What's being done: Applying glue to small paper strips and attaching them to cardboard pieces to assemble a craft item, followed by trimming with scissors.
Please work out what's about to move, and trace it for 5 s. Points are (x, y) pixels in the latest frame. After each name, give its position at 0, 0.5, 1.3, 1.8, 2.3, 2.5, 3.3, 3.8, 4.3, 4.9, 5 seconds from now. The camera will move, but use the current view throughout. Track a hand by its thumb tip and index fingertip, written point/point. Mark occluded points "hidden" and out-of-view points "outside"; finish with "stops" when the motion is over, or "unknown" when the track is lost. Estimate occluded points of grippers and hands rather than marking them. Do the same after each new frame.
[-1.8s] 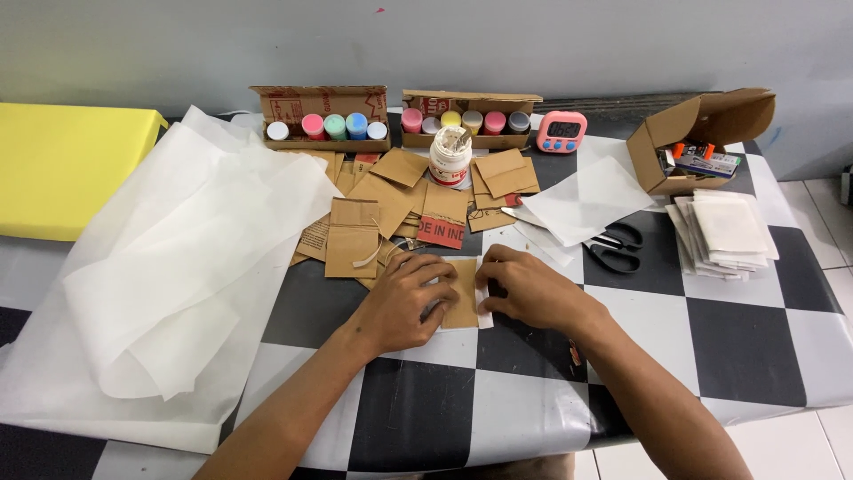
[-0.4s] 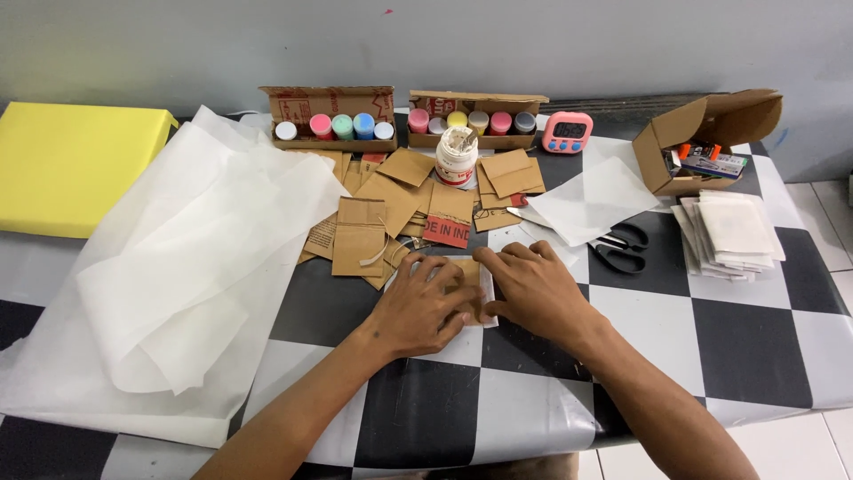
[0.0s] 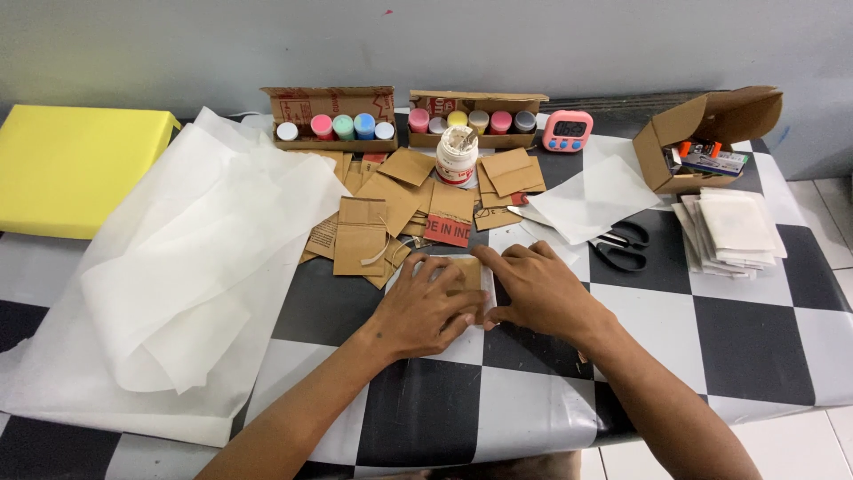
glue-covered applicator stick: (468, 139) (468, 139) (468, 139) (468, 139) (468, 139) (468, 139) (474, 128) (531, 186) (498, 270) (498, 277) (498, 277)
left hand: (471, 319)/(479, 299) (451, 307)/(464, 291) (444, 292)/(454, 291) (440, 286)/(446, 278) (457, 297)/(453, 288) (459, 301)/(453, 284) (455, 301)/(457, 288) (454, 300)/(459, 288) (456, 302)/(450, 286) stops
right hand: (486, 322)/(477, 255) (491, 322)/(475, 269) (493, 303)/(490, 288) (504, 277)/(474, 285) (497, 281)/(475, 286) (515, 230)/(495, 224) (491, 112)/(494, 114) (570, 145)/(569, 156) (515, 236)/(516, 239) (518, 246)/(516, 247) (518, 249)/(516, 248)

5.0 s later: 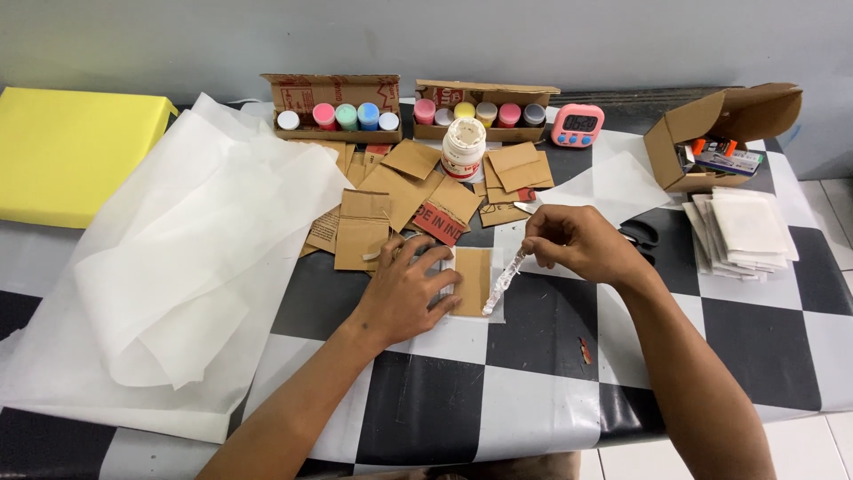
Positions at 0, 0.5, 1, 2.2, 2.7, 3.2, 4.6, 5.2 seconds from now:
glue-covered applicator stick: (507, 276) (503, 274) (511, 266) (510, 271) (511, 256) (510, 266) (515, 251) (514, 268)
right hand: (527, 247)/(524, 246) (529, 245)/(521, 240) (539, 238)/(531, 236) (537, 242)/(527, 245) (543, 231)/(533, 233) (538, 246)/(532, 248) (552, 238)/(543, 228) (538, 236)/(529, 235)

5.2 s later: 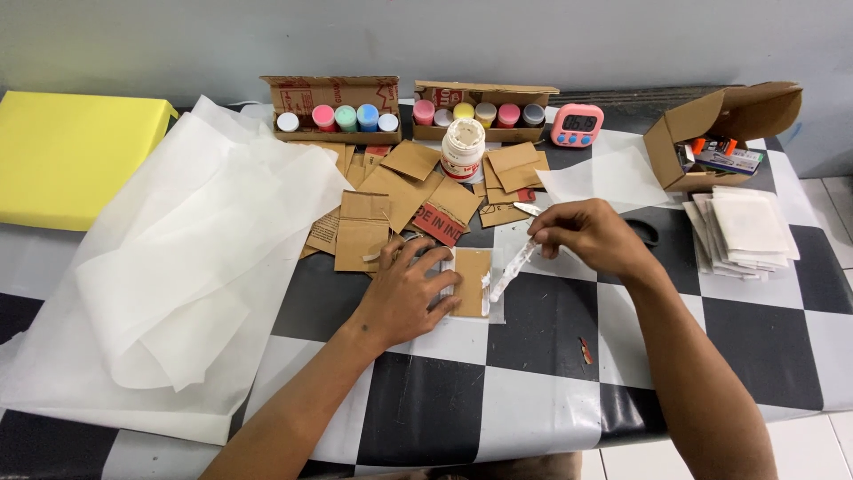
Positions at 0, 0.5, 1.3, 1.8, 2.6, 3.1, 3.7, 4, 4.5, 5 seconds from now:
glue-covered applicator stick: (513, 268) (512, 241) (511, 256) (508, 262) (509, 258) (515, 236) (515, 243) (512, 237) (512, 257) (515, 246)
right hand: (538, 237)/(528, 235) (543, 217)/(535, 214) (541, 226)/(531, 225) (537, 231)/(526, 231) (534, 230)/(525, 230) (547, 210)/(540, 209) (549, 212)/(537, 211) (549, 210)/(539, 207) (554, 242)/(544, 238) (558, 239)/(552, 235)

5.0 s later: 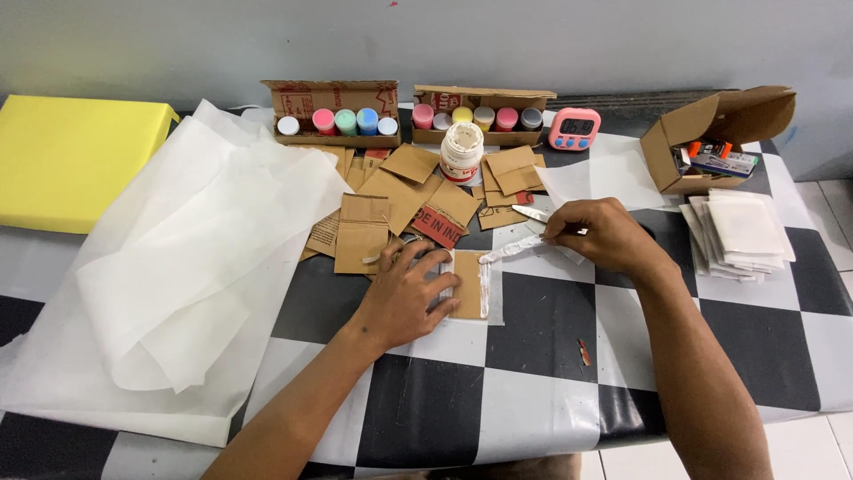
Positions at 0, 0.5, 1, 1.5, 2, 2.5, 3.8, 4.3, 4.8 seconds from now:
glue-covered applicator stick: (513, 248) (514, 282) (525, 245) (526, 252) (525, 265) (521, 270) (521, 247) (531, 160) (478, 129)
right hand: (556, 242)/(550, 238) (552, 268)/(543, 264) (567, 238)/(561, 238) (566, 248)/(563, 249) (563, 262)/(561, 263) (557, 259)/(550, 259) (566, 241)/(553, 240) (576, 159)/(571, 147) (498, 117)/(489, 113)

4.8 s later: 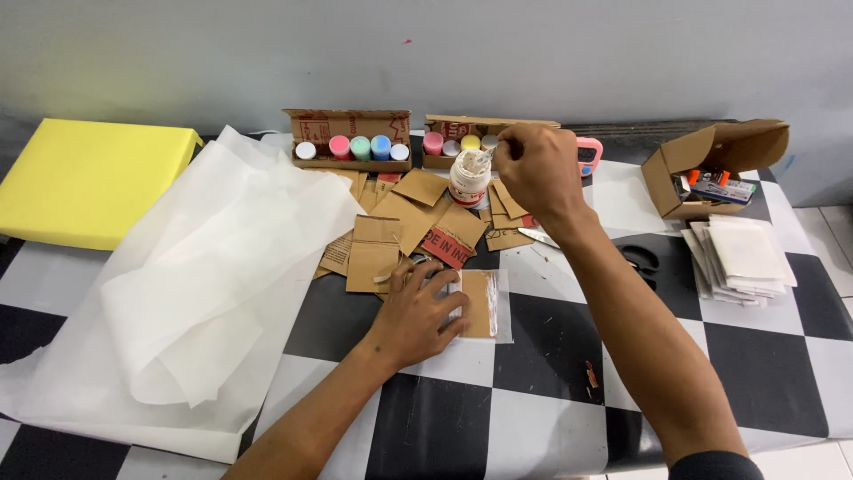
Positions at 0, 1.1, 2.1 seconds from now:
glue-covered applicator stick: (486, 156) (505, 162) (497, 159)
right hand: (506, 145)/(497, 141) (534, 161)/(524, 152) (526, 157)/(515, 151)

